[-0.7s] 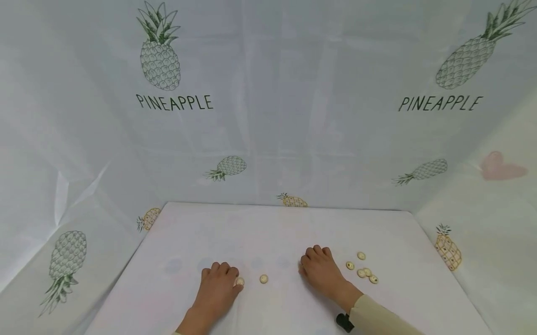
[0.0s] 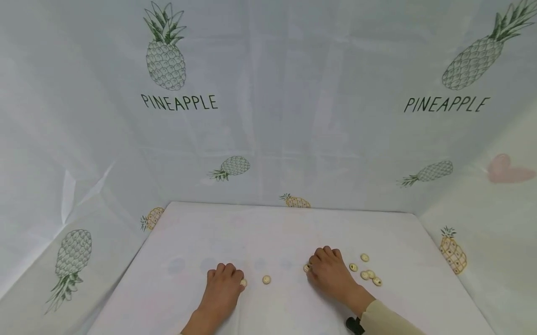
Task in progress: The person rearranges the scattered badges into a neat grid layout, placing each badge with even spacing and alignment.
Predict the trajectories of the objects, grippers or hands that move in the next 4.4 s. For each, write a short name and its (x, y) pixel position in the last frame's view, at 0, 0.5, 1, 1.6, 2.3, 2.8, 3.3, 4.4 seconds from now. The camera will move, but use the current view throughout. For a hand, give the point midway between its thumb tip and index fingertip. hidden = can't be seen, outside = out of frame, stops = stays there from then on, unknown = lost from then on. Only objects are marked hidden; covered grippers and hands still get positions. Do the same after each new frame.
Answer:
round cream badge: (306, 268) (307, 269) (306, 269) (307, 271) (319, 239) stops
right hand: (314, 272) (312, 273) (310, 274) (312, 273) (324, 243) (320, 242) (320, 243) (321, 238)

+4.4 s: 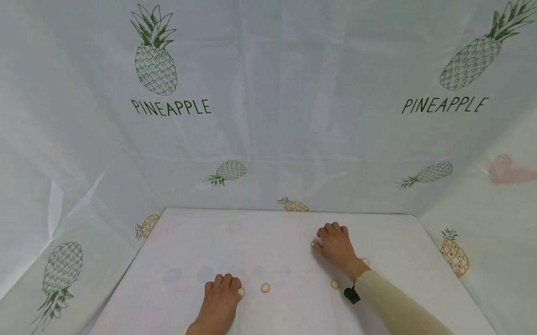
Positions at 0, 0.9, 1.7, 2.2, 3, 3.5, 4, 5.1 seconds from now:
round cream badge: (265, 288) (265, 286) (277, 283) (277, 283) (279, 279) (304, 245) (297, 243) (296, 245)
right hand: (320, 243) (268, 291) (282, 287) (281, 286) (283, 282) (309, 251) (302, 247) (299, 248)

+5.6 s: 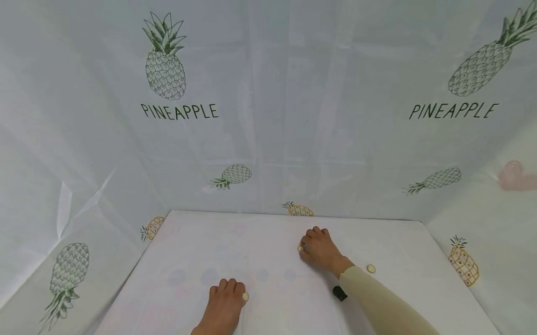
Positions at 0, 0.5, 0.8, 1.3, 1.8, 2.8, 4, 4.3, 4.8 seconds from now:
round cream badge: (341, 290) (341, 290) (341, 290) (341, 290) (339, 289) (337, 291) (305, 256) (294, 249) (280, 246)
right hand: (304, 252) (304, 252) (313, 248) (346, 275) (345, 297) (342, 298) (309, 261) (298, 254) (285, 250)

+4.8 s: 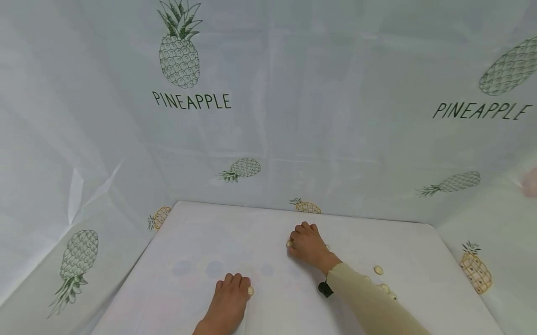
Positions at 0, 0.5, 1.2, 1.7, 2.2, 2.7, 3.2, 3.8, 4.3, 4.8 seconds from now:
right hand: (293, 248) (292, 249) (292, 247) (311, 248) (347, 263) (383, 278) (384, 287) (371, 287) stops

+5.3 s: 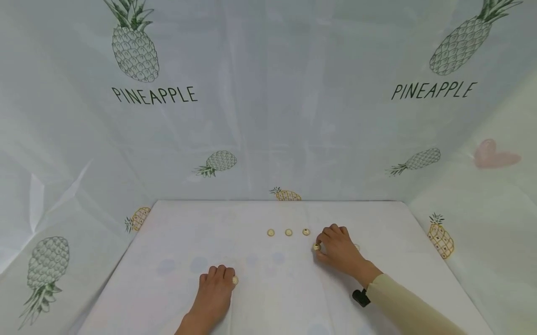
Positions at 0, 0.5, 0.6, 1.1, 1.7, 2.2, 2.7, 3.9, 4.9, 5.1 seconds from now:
right hand: (322, 252) (314, 251) (313, 251) (313, 251) (312, 251) (313, 249) (339, 242) (359, 270) (350, 272) (350, 272)

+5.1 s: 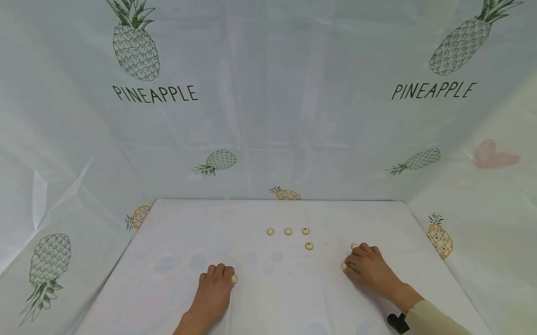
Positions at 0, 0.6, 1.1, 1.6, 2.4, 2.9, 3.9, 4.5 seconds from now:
round cream badge: (345, 266) (331, 256) (315, 249) (303, 245) (290, 246) stops
right hand: (349, 272) (337, 259) (321, 252) (308, 249) (294, 250) (294, 250) (296, 246) (335, 241)

